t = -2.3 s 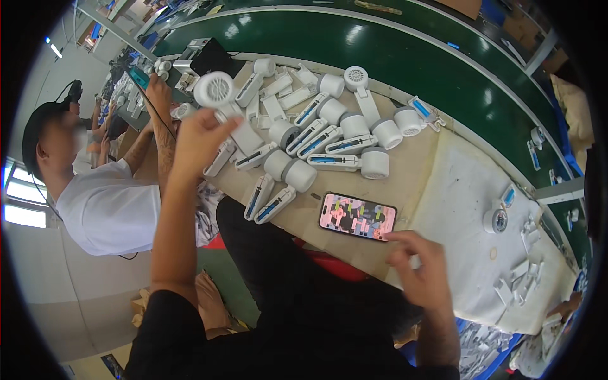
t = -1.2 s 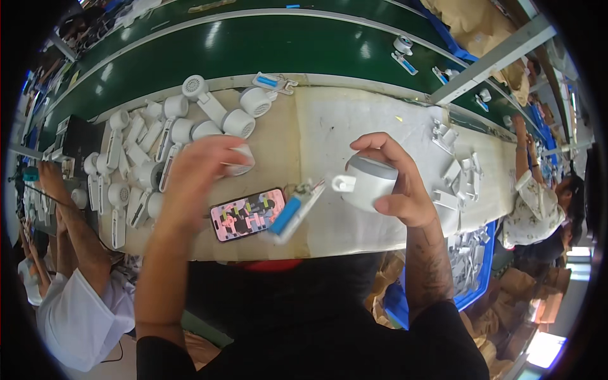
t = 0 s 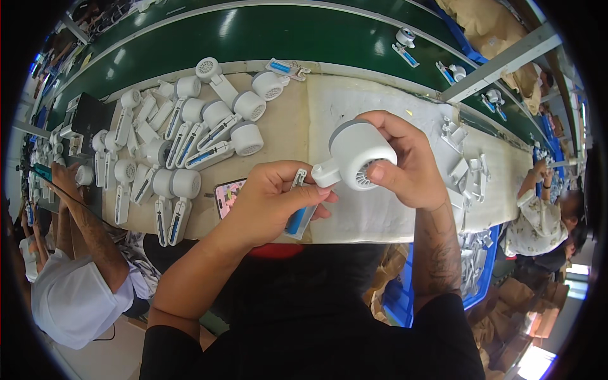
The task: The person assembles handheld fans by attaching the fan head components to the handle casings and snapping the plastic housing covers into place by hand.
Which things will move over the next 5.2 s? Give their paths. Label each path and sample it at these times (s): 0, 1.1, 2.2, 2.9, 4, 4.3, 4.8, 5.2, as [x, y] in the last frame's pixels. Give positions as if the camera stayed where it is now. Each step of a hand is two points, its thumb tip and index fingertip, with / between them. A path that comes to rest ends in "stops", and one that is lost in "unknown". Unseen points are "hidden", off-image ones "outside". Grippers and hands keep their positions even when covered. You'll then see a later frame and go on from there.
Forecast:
white handheld fan with blue battery: [342, 169] [257, 183] [240, 160] [183, 175] [152, 231] [141, 240] [124, 202] [132, 185]
white plastic handle cover: hidden hidden hidden hidden hidden hidden [123, 179] [152, 181]
bunch of white plastic covers: [465, 169] [454, 163] [389, 159] [375, 141] stops
left hand: [325, 188]/[332, 184] [245, 187]/[263, 195] [242, 169]/[258, 161] [199, 184]/[209, 159] [151, 239]/[160, 222] [133, 247]/[143, 231] [120, 213]/[132, 199] [117, 200]/[134, 168]
right hand: [368, 173]/[354, 124] [459, 170]/[469, 162] [408, 123]/[418, 115] [232, 182]/[218, 169] [173, 107]/[170, 105] [168, 108]/[156, 104] [132, 163]/[127, 126] [167, 182]/[175, 164]

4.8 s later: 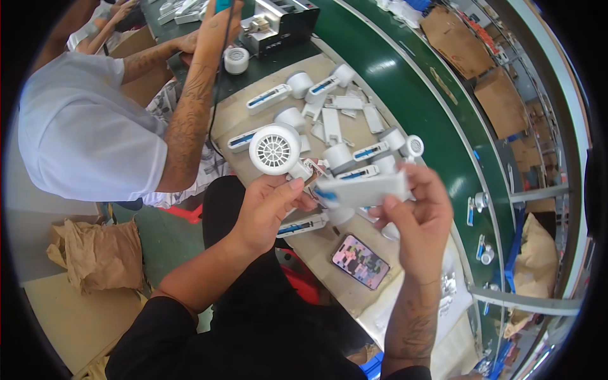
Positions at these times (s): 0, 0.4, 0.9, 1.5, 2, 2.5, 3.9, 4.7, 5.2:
white handheld fan with blue battery: [291, 164] [330, 176] [309, 173] [323, 20] [315, 61] stops
white handheld fan with blue battery: [478, 204] [478, 204] [478, 204] [478, 204] [457, 181] [478, 194] [390, 242] [386, 251] [348, 228]
white plastic handle cover: [367, 190] [368, 212] [351, 213] [293, 11] [298, 39] [302, 68] stops
left hand: [294, 179]/[311, 180] [326, 182]/[352, 171] [344, 207]/[348, 177] [326, 47]/[312, 38] [296, 57]/[291, 45] [355, 201]/[352, 197] [405, 245]/[409, 244] [405, 290]/[405, 285] [397, 273]/[396, 272]
right hand: [390, 196]/[408, 162] [387, 236]/[396, 226] [372, 240]/[388, 227] [418, 263]/[418, 261] [471, 188]/[479, 186] [487, 191]/[496, 187] [429, 277]/[454, 239] [438, 289]/[438, 247] [462, 269]/[468, 245]

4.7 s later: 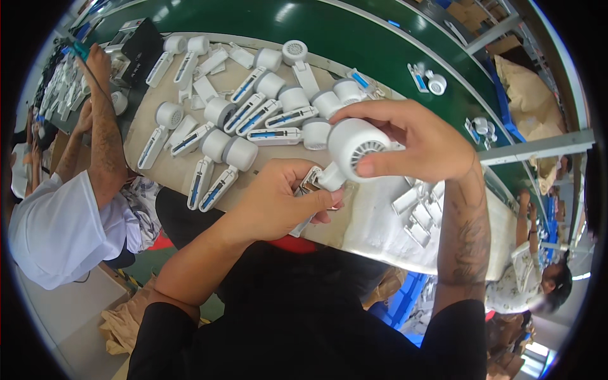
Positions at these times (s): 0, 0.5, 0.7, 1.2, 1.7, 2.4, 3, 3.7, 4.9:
white handheld fan with blue battery: [342, 163] [303, 164] [249, 152] [277, 133] [288, 142] [257, 146] [249, 174] [251, 169] [249, 148]
white plastic handle cover: hidden hidden hidden [442, 139] [327, 169] [294, 181] [307, 175] [300, 173] [293, 182]
left hand: [335, 195]/[339, 189] [311, 181]/[322, 180] [278, 176]/[278, 152] [290, 139]/[304, 128] [302, 152]/[315, 131] [274, 170]/[282, 138] [290, 201]/[295, 145] [290, 190]/[290, 144] [273, 169]/[276, 143]
right hand: [359, 173]/[337, 124] [409, 134]/[400, 102] [432, 162]/[441, 164] [434, 153]/[437, 147] [331, 175]/[336, 161] [302, 204]/[314, 188] [301, 191]/[332, 176] [302, 183]/[336, 168] [286, 206]/[295, 187]

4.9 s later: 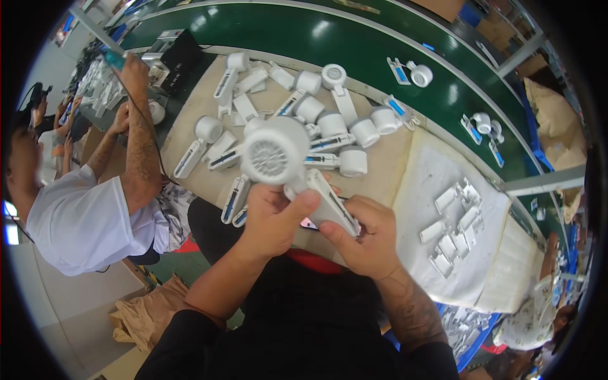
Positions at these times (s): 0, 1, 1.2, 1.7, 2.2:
white handheld fan with blue battery: [290, 171] [203, 96] stops
white handheld fan with blue battery: [414, 74] [414, 63] [418, 91] [443, 201] [451, 238]
white plastic handle cover: [330, 209] [208, 121] [193, 110] stops
left hand: [315, 199]/[319, 173] [223, 96]/[215, 84] [313, 108]/[321, 90] [382, 180]/[391, 187] [392, 221]/[396, 210]
right hand: [322, 233]/[332, 215] [418, 76]/[430, 67] [438, 116]/[445, 88] [434, 214]/[451, 161] [432, 227]/[448, 165]

